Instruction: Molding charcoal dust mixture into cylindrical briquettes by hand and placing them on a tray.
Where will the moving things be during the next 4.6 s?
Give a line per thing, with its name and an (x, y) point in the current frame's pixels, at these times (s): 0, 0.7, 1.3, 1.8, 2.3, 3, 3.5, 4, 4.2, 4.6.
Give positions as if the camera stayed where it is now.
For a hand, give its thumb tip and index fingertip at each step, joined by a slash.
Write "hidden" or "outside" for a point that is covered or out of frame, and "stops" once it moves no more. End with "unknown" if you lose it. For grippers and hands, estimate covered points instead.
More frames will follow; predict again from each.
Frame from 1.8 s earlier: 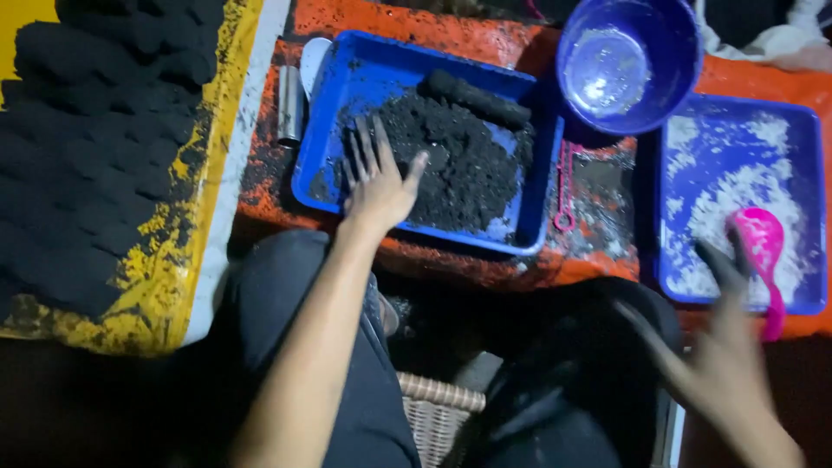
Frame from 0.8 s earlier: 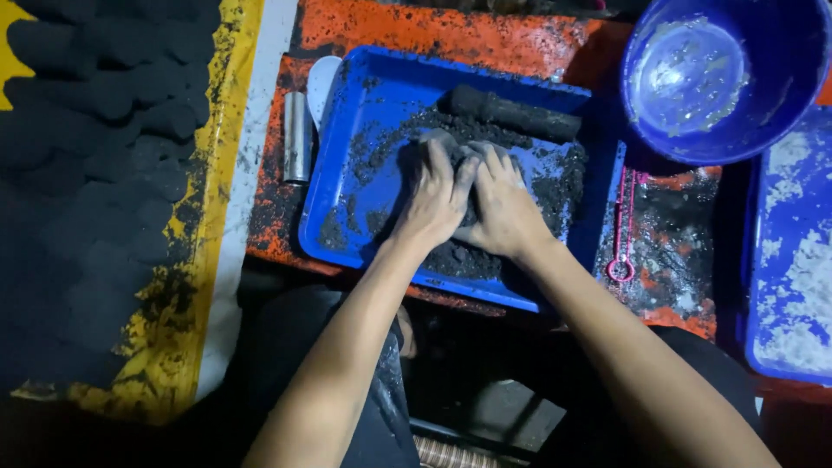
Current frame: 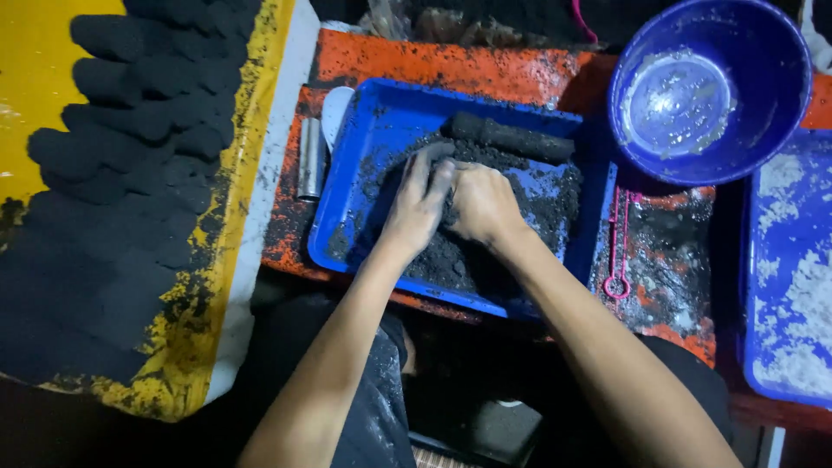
damp black charcoal dust mixture: (452, 218) (464, 217) (482, 217) (474, 222) (466, 219) (464, 223) (488, 220) (481, 222) (476, 221) (463, 222)
left hand: (447, 163)/(446, 151) (509, 242)/(503, 195) (506, 190)/(495, 185) (480, 235)/(463, 169) (466, 183)/(448, 176) (462, 140)/(461, 129) (493, 190)/(473, 162) (487, 178)/(467, 145) (486, 181)/(467, 146) (443, 205)/(435, 178)
right hand: (451, 209)/(449, 187) (525, 183)/(525, 151) (550, 174)/(560, 138) (490, 261)/(488, 172) (459, 220)/(460, 188) (488, 244)/(483, 186) (485, 278)/(505, 180) (478, 215)/(470, 181) (469, 191)/(477, 201) (490, 245)/(501, 181)

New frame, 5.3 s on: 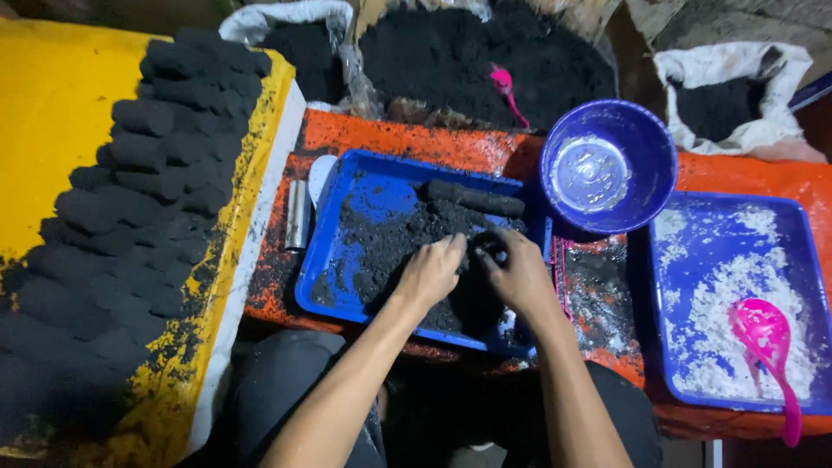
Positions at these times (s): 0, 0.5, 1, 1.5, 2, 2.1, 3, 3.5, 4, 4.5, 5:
damp black charcoal dust mixture: (439, 266) (441, 259) (444, 255) (440, 258) (422, 257) (425, 258) (439, 262) (439, 252) stops
left hand: (450, 268)/(460, 238) (433, 256)/(436, 231) (461, 253)/(437, 233) (448, 218)/(422, 201) (394, 195)/(359, 178) (397, 199)/(362, 178) (427, 224)/(423, 220) (463, 229)/(425, 212) (444, 199)/(428, 207) (419, 224)/(407, 206) (463, 298)/(466, 248)
right hand: (475, 252)/(477, 237) (469, 252)/(478, 223) (442, 292)/(442, 242) (440, 246)/(435, 231) (437, 267)/(444, 260) (439, 265)/(445, 255) (466, 261)/(455, 218) (429, 296)/(436, 225) (432, 244)/(431, 244) (439, 249)/(445, 213) (489, 240)/(493, 208)

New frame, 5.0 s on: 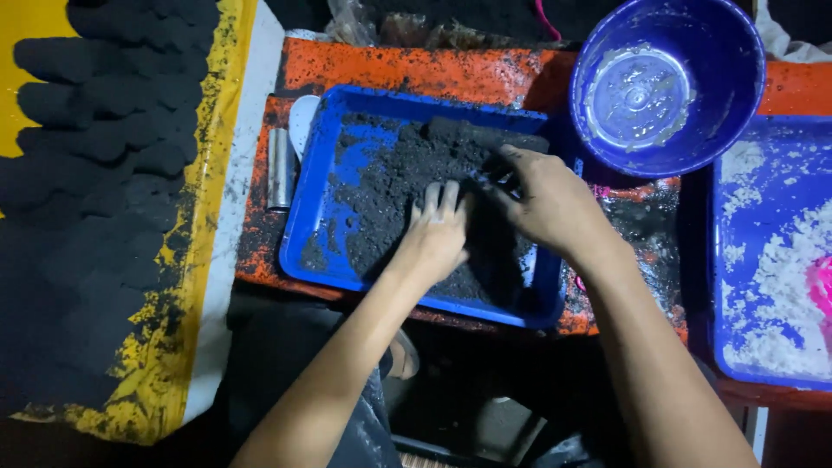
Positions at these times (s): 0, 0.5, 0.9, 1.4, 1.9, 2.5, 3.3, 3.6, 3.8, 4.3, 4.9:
damp black charcoal dust mixture: (435, 208) (427, 210) (435, 214) (434, 213) (443, 216) (452, 217) (451, 213) (451, 217) (458, 213) (471, 214) (462, 212)
left hand: (468, 258)/(472, 200) (472, 211)/(466, 213) (434, 206)/(417, 163) (437, 164)/(420, 121) (447, 154)/(437, 115) (437, 244)/(420, 165) (442, 222)/(443, 201) (441, 199)/(419, 220) (462, 266)/(438, 188) (457, 216)/(475, 181) (473, 214)/(463, 189)
right hand: (492, 193)/(499, 151) (487, 183)/(489, 160) (489, 265)/(491, 185) (426, 249)/(433, 170) (454, 209)/(452, 191) (481, 211)/(488, 167) (494, 201)/(496, 161) (494, 199)/(494, 161) (502, 193)/(497, 160) (503, 202)/(497, 186) (508, 178)/(505, 147)

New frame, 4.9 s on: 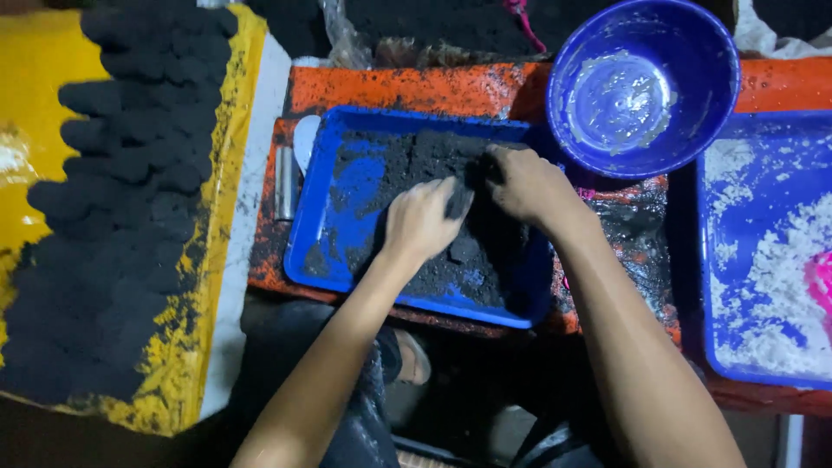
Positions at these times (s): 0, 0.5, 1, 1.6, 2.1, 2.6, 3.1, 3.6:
damp black charcoal dust mixture: (449, 218) (448, 217) (461, 231) (449, 231) (436, 222) (439, 221) (438, 228) (411, 253)
left hand: (459, 219)/(451, 196) (464, 196)/(412, 132) (432, 223)/(429, 199) (445, 246)/(408, 199) (428, 197)/(403, 171) (449, 223)/(433, 169) (404, 286)/(410, 241) (399, 332)/(406, 300)
right hand: (488, 185)/(487, 156) (495, 190)/(495, 159) (499, 197)/(497, 166) (475, 278)/(461, 190) (423, 221)/(420, 205) (447, 215)/(444, 194) (472, 238)/(479, 187) (478, 279)/(482, 225)

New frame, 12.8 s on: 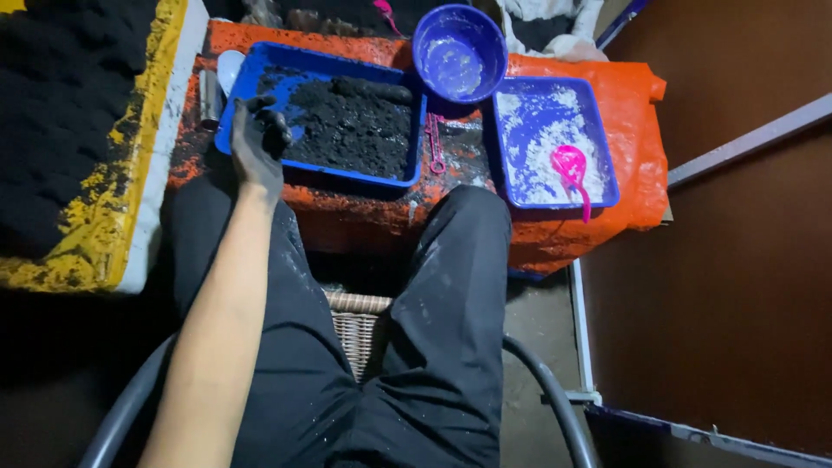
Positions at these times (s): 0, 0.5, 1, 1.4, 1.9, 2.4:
damp black charcoal dust mixture: (351, 127) (351, 127) (331, 118) stops
left hand: (236, 98)/(270, 95) (265, 73)/(275, 71) (310, 110)/(278, 85) (328, 93)/(305, 80) (313, 100)/(317, 99) (321, 82)/(299, 78)

